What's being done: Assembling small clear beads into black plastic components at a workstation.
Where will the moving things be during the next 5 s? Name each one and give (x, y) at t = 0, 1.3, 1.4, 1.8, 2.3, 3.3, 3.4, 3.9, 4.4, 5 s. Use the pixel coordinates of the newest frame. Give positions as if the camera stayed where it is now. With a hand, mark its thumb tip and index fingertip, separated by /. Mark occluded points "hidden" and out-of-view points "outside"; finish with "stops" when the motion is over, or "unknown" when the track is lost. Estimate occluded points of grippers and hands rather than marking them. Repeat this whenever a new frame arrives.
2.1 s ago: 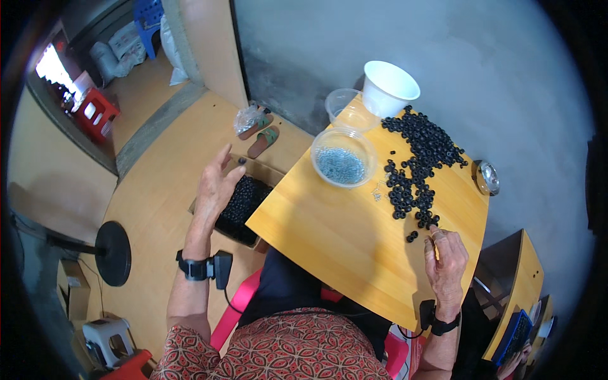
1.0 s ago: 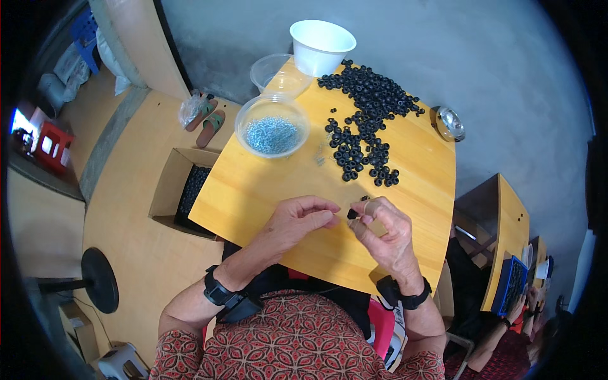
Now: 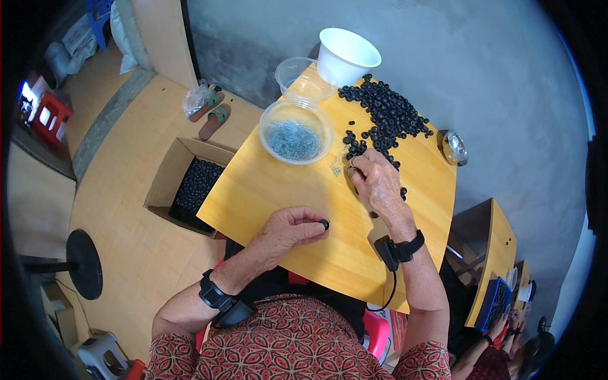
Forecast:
round black plastic housing: (324, 224) (325, 221) (323, 220) (320, 218) (317, 217) (336, 224) (340, 226) (343, 228) stops
small black plastic plunger: hidden hidden hidden hidden hidden (362, 216) (362, 220) (355, 226) (350, 227) hidden
left hand: (321, 227)/(325, 220) (320, 223)/(326, 215) (318, 223)/(324, 215) (314, 219)/(319, 211) (311, 218)/(316, 211) (329, 227)/(336, 216) (334, 228)/(341, 218) (337, 232)/(343, 224) stops
right hand: (355, 171)/(355, 167) (335, 233)/(334, 224) (332, 236)/(332, 227) (399, 190)/(398, 186) (387, 182)/(387, 178) (361, 225)/(364, 215) (362, 228)/(365, 217) (357, 234)/(360, 222) (354, 234)/(356, 224) (354, 236)/(354, 229)

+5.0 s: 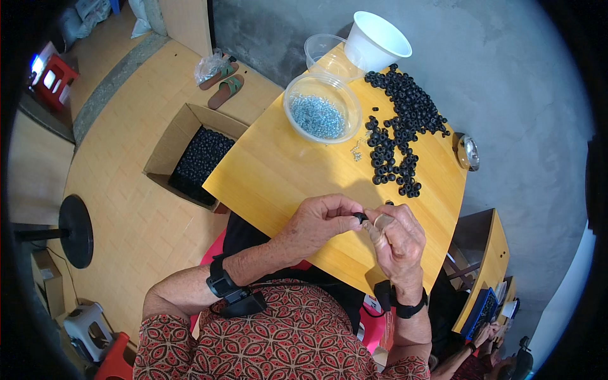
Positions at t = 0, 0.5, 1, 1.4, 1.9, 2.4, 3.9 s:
round black plastic housing: (359, 218) (357, 219) (359, 219) (358, 216) (359, 216) (346, 217) hidden
round black plastic housing: (389, 203) (389, 203) (389, 203) (389, 203) (389, 203) (389, 203) (371, 217)
left hand: (356, 224)/(360, 212) (355, 225)/(359, 215) (354, 225)/(359, 216) (353, 221)/(359, 216) (354, 218)/(358, 212) (342, 220)/(347, 216) (347, 214)/(352, 208)
right hand: (371, 226)/(372, 219) (363, 229)/(367, 216) (356, 231)/(365, 215) (354, 229)/(367, 211) (361, 225)/(371, 216) (346, 226)/(357, 223) (368, 225)/(375, 218)

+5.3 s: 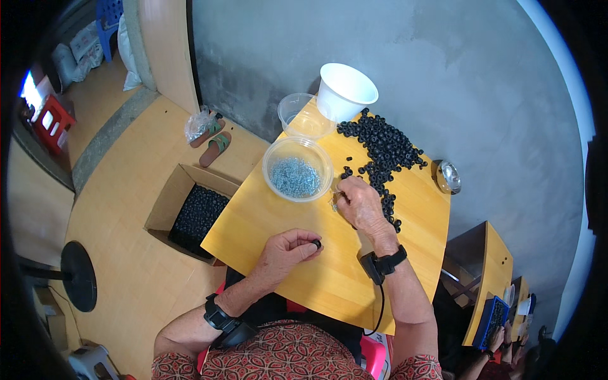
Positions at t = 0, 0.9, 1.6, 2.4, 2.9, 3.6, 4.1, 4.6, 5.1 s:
round black plastic housing: (316, 244) (326, 244) (320, 245) (321, 245) (320, 246) (320, 245) (323, 245) (331, 253) (333, 255)
small black plastic plunger: hidden hidden hidden hidden hidden hidden (359, 251) (343, 257) (342, 256)
left hand: (314, 246)/(318, 238) (324, 250)/(327, 239) (320, 251)/(325, 241) (316, 248)/(320, 240) (315, 249)/(319, 240) (317, 250)/(321, 240) (320, 249)/(323, 241) (327, 256)/(332, 245) (330, 259)/(335, 249)
right hand: (344, 194)/(341, 188) (343, 253)/(343, 248) (329, 267)/(331, 252) (385, 207)/(383, 200) (385, 217)/(387, 211) (371, 249)/(371, 245) (363, 256)/(364, 250) (349, 262)/(347, 254) (348, 261)/(346, 253)

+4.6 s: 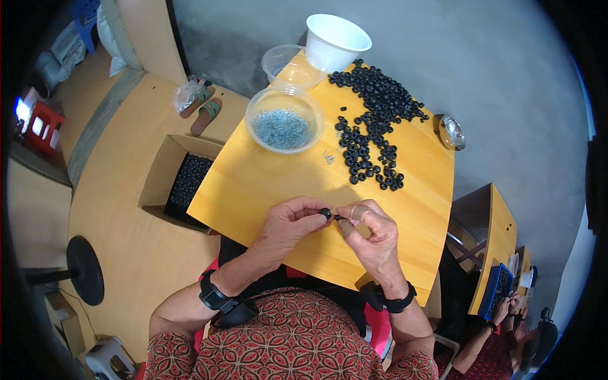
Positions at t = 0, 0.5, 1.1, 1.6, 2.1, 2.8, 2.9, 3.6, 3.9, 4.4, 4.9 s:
round black plastic housing: (325, 214) (328, 215) (328, 215) (327, 218) hidden hidden hidden (329, 224) (328, 221) (185, 145) hidden
left hand: (321, 218)/(326, 205) (324, 221)/(330, 210) (326, 222)/(332, 210) (327, 225)/(333, 215) (325, 220)/(332, 214) (323, 222)/(328, 215) (323, 221)/(329, 215) (327, 229)/(331, 230) (327, 229)/(331, 228) (186, 151)/(186, 143) (264, 185)/(271, 174)
right hand: (345, 224)/(342, 214) (344, 222)/(342, 213) (340, 221)/(335, 213) (337, 224)/(333, 213) (331, 229)/(331, 213) (327, 232)/(333, 219) (326, 232)/(333, 219) (330, 235)/(336, 221) (327, 234)/(334, 223) (384, 190)/(384, 179) (356, 187)/(356, 178)

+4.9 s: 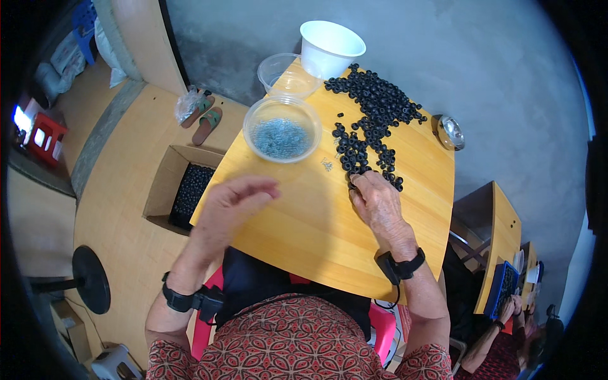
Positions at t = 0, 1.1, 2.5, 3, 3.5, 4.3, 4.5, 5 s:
round black plastic housing: hidden (328, 217) (317, 202) (324, 204) (324, 205) (323, 216) stops
tiny metal spring: hidden hidden (327, 155) (332, 207) (332, 211) hidden hidden hidden
left hand: (265, 194)/(271, 183) (326, 219)/(330, 215) (314, 206)/(319, 199) (320, 209)/(326, 200) (321, 210)/(328, 203) (321, 219)/(324, 212) stops
right hand: (357, 192)/(356, 183) (366, 201)/(366, 193) (334, 159)/(335, 158) (338, 211)/(339, 206) (336, 218)/(339, 205) (380, 185)/(380, 177) (385, 168)/(384, 163) (393, 165)/(393, 161)

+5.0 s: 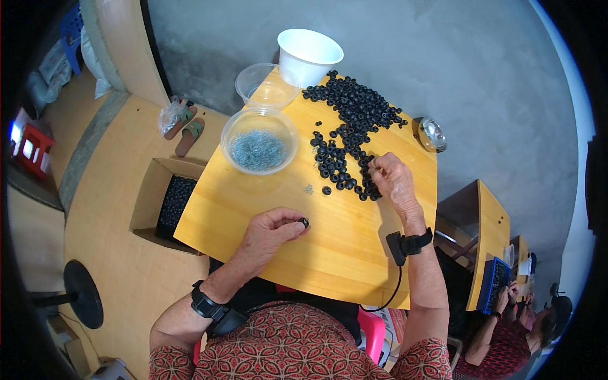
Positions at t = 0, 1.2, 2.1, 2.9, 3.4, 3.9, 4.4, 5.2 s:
round black plastic housing: (303, 222) (304, 218) (311, 222) (318, 229) (318, 233) (319, 228) (316, 233) (319, 237)
small black plastic plunger: hidden (334, 221) (324, 226) (323, 229) hidden hidden hidden hidden
left hand: (300, 226)/(304, 219) (301, 222)/(304, 215) (308, 228)/(310, 217) (317, 238)/(323, 225) (318, 238)/(323, 228) (315, 235)/(321, 225) (314, 238)/(319, 230) (315, 241)/(320, 237)
right hand: (374, 171)/(374, 167) (339, 230)/(341, 223) (330, 232)/(330, 223) (338, 233)/(330, 227) (330, 237)/(327, 232) (320, 245)/(326, 222) (319, 245)/(325, 235) (322, 248)/(326, 237)

